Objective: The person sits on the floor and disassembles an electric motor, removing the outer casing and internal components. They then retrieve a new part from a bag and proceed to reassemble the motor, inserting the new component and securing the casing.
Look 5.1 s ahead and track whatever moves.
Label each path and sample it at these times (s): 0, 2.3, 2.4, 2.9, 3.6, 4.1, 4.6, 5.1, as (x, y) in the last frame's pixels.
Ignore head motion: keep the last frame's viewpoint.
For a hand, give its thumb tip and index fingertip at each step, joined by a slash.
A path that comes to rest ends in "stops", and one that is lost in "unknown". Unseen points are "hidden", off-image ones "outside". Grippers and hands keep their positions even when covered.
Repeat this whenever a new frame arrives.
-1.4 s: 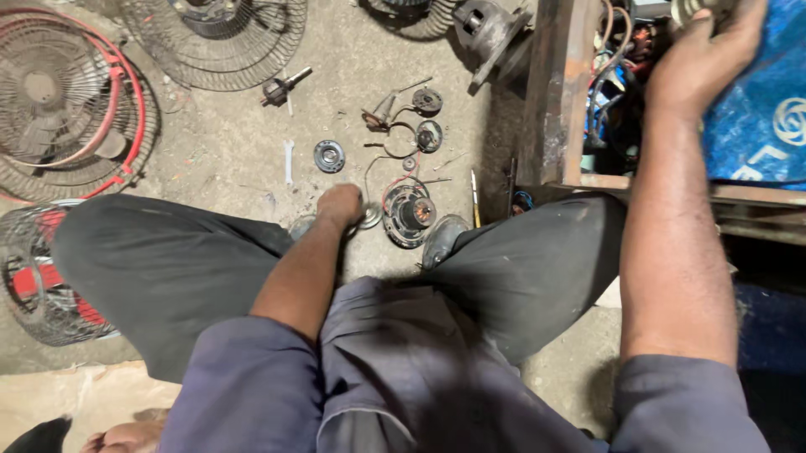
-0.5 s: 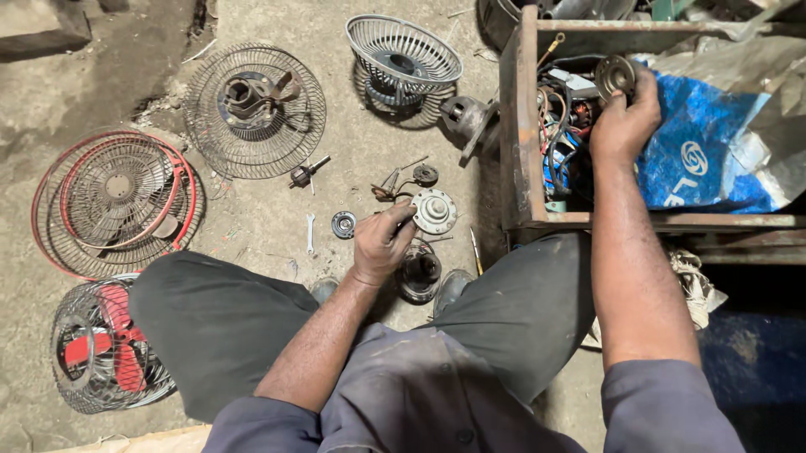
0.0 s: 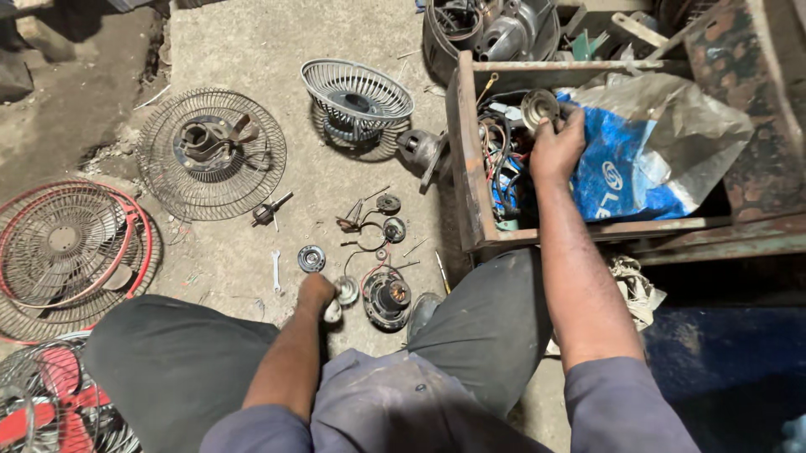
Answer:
perforated motor end cap with domed center: (540, 109) hidden hidden (362, 248) (378, 264) (376, 270) (370, 281) (372, 285)
small whitish metal end cap: (344, 291) (316, 280) stops
small round metal bearing: (382, 254) hidden hidden (346, 216) (359, 262) hidden hidden hidden
left hand: (341, 286)/(327, 284) (362, 255)/(366, 253) (362, 253)/(364, 252) (363, 215)/(357, 216) (370, 268)/(359, 248) (373, 279)/(367, 259) (370, 276)/(361, 260) (371, 293)/(364, 270)

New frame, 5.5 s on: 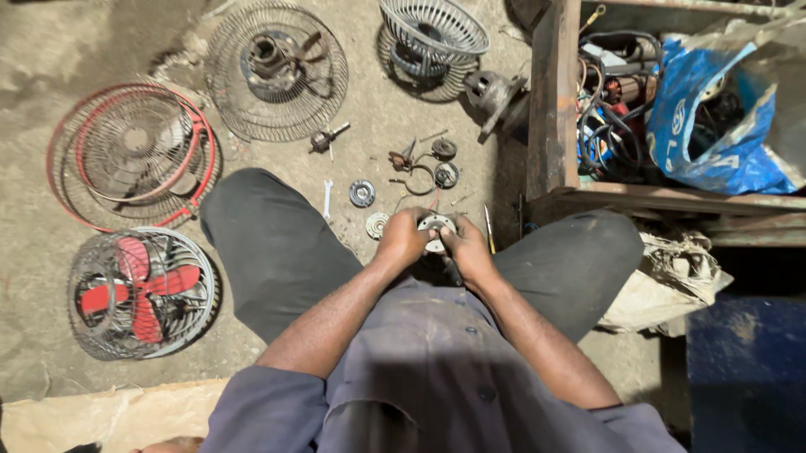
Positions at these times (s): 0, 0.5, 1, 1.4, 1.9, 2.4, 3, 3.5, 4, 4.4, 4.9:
perforated motor end cap with domed center: (437, 233) (459, 223) (760, 222) (792, 273) (612, 241) (615, 169) (553, 203) (572, 197) (560, 201) (559, 198) (540, 235)
black flanged motor with wires: (431, 235) (431, 235) (431, 235) (431, 235) (431, 235) (431, 235) (431, 235) (437, 232) (429, 235) (467, 206) (487, 203)
rusty metal drawer: (674, 101) (674, 101) (681, 106) (690, 102) (747, 103) (746, 108) (744, 115) stops
left hand: (436, 231)/(430, 218) (446, 202)/(438, 195) (527, 135)/(515, 117) (585, 100)/(572, 93) (705, 125)/(672, 90) outside (361, 137)/(348, 127) (430, 220)/(428, 229) (424, 230)/(424, 226) (447, 202)/(448, 193) (460, 205)/(463, 188)
right hand: (440, 229)/(436, 223) (459, 216)/(457, 211) (768, 221)/(773, 215) outside (622, 236)/(629, 227) (611, 162)/(615, 158) (575, 197)/(559, 192) (614, 192)/(573, 180) (602, 195)/(565, 184) (590, 198)/(568, 176) (542, 250)/(552, 212)

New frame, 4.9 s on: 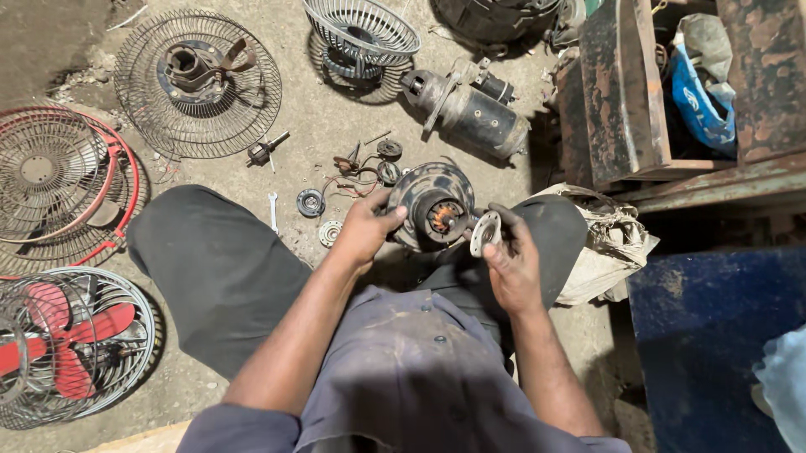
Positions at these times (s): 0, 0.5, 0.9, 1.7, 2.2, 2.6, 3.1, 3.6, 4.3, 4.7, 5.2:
perforated motor end cap with domed center: (486, 234) (463, 244) (463, 273) (455, 273) (448, 278) (444, 261) (449, 247) (448, 252) (440, 272) (437, 277) (468, 266)
black flanged motor with wires: (432, 209) (415, 235) (429, 266) (431, 268) (423, 275) (414, 269) (427, 273) (430, 265) (433, 259) (433, 259) (443, 250)
left hand: (407, 213)/(408, 195) (396, 252)/(388, 225) (407, 284)/(402, 246) (412, 297)/(405, 256) (402, 304)/(398, 287) (392, 263)/(391, 245) (399, 258)/(404, 255) (398, 255)/(401, 239) (426, 286)/(398, 228) (424, 295)/(396, 229) (449, 290)/(409, 217)
right hand: (490, 249)/(494, 209) (451, 269)/(464, 221) (477, 296)/(461, 244) (448, 303)/(456, 250) (434, 315)/(446, 250) (430, 300)/(445, 236) (435, 286)/(436, 242) (494, 272)/(516, 212) (471, 281)/(465, 237) (465, 291)/(472, 234) (444, 303)/(486, 228)

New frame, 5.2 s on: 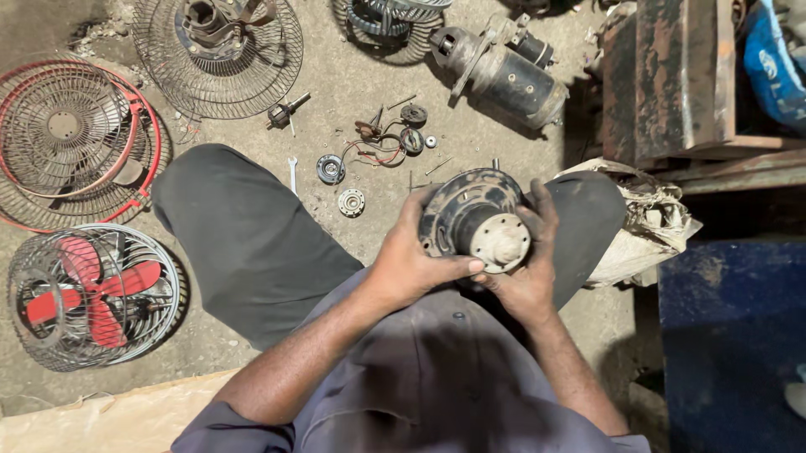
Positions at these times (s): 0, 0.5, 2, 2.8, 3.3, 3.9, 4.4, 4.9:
black flanged motor with wires: (474, 224) (532, 217) (522, 244) (516, 244) (508, 248) (505, 248) (505, 242) (506, 239)
left hand: (478, 266)/(440, 187) (483, 208)/(483, 144) (514, 191)/(506, 190) (509, 192)/(506, 192) (505, 195)/(502, 191) (506, 197)/(502, 191) (505, 193)/(500, 190) (503, 187)/(500, 186)
right hand: (471, 279)/(523, 204) (576, 209)/(523, 187) (551, 222)/(509, 211) (548, 215)/(501, 207) (553, 215)/(501, 208) (538, 215)/(498, 210) (539, 209)/(498, 204) (538, 201)/(493, 199)

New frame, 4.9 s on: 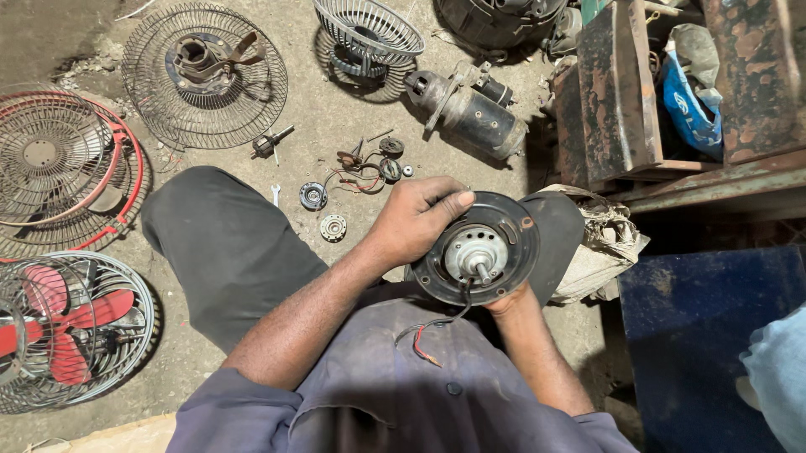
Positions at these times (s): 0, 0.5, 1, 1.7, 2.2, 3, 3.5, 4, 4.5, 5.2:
perforated motor end cap with domed center: hidden hidden hidden hidden (611, 184) (648, 203) (575, 222) (467, 209) hidden hidden
black flanged motor with wires: (476, 249) (469, 219) (463, 227) (591, 171) (651, 198) (664, 191) (606, 216) (507, 221) (419, 225) (403, 232)
long thin bolt: hidden hidden hidden (411, 204) (411, 204) (448, 148) (564, 191) (458, 186) hidden hidden
left hand: (469, 199)/(466, 200) (448, 173)/(449, 176) (456, 226)/(442, 192) (447, 135)/(440, 133) (395, 218)/(390, 215) (434, 157)/(433, 148) (537, 179)/(536, 173) (431, 181)/(434, 171) (383, 197)/(388, 192) (376, 209)/(383, 205)
right hand: (502, 216)/(462, 216) (533, 236)/(480, 208) (485, 240)/(473, 212) (625, 198)/(587, 158) (592, 197)/(593, 177) (615, 203)/(634, 175) (553, 205)/(543, 188) (530, 222)/(484, 206) (450, 231)/(429, 215) (426, 236)/(411, 223)

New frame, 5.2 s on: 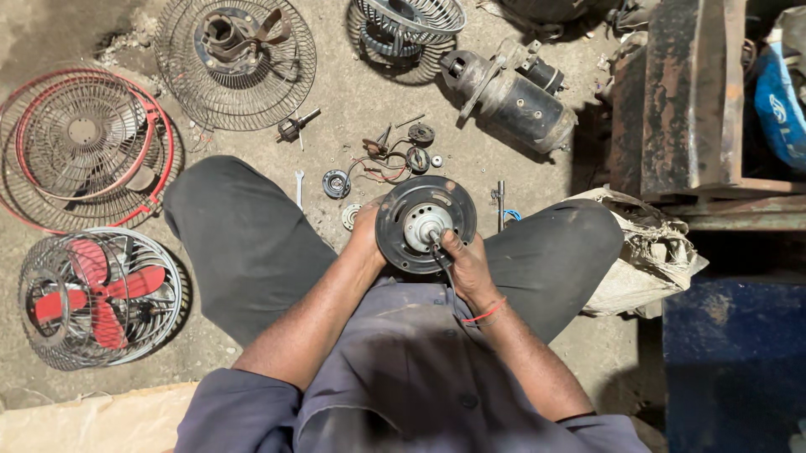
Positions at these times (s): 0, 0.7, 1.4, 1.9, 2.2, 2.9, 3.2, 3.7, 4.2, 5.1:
black flanged motor with wires: (426, 225) (428, 221) (428, 223) (442, 230) (452, 246) (452, 250) (452, 252) (447, 257) stops
left hand: (400, 198)/(407, 194) (403, 199)/(411, 197) (408, 202)/(416, 202) (418, 211)/(430, 210) (433, 230)/(445, 228) (429, 233)/(439, 234) (427, 236)/(438, 234) (423, 239)/(434, 239) (422, 242)/(433, 241) (418, 245)/(432, 242)
right hand: (448, 235)/(434, 217) (464, 222)/(438, 206) (454, 223)/(436, 209) (466, 223)/(450, 215) (474, 236)/(462, 228) (470, 240)/(458, 228) (471, 243)/(458, 227) (465, 250)/(453, 230) (462, 252)/(450, 226) (461, 252)/(448, 225)

